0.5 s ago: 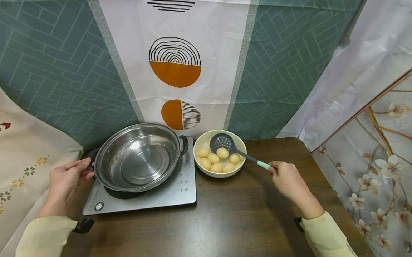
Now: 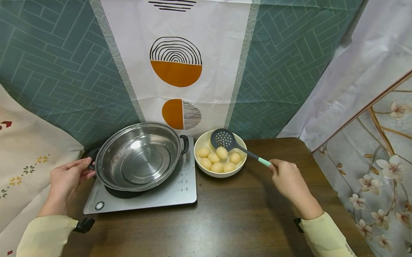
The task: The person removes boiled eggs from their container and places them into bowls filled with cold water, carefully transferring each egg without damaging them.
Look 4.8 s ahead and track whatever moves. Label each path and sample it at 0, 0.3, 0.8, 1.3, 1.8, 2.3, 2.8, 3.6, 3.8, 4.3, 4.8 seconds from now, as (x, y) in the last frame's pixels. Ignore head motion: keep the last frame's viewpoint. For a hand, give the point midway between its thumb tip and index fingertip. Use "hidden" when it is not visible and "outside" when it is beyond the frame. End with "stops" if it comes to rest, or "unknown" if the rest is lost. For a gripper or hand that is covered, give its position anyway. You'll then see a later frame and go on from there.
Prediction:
gray slotted spoon with mint handle: (240, 148) (242, 146) (243, 144) (246, 144) (246, 144) (252, 143) (272, 147) (274, 160) stops
right hand: (268, 166) (269, 165) (270, 164) (273, 164) (273, 165) (277, 169) (294, 176) (291, 184) (289, 184) (281, 187) (282, 189)

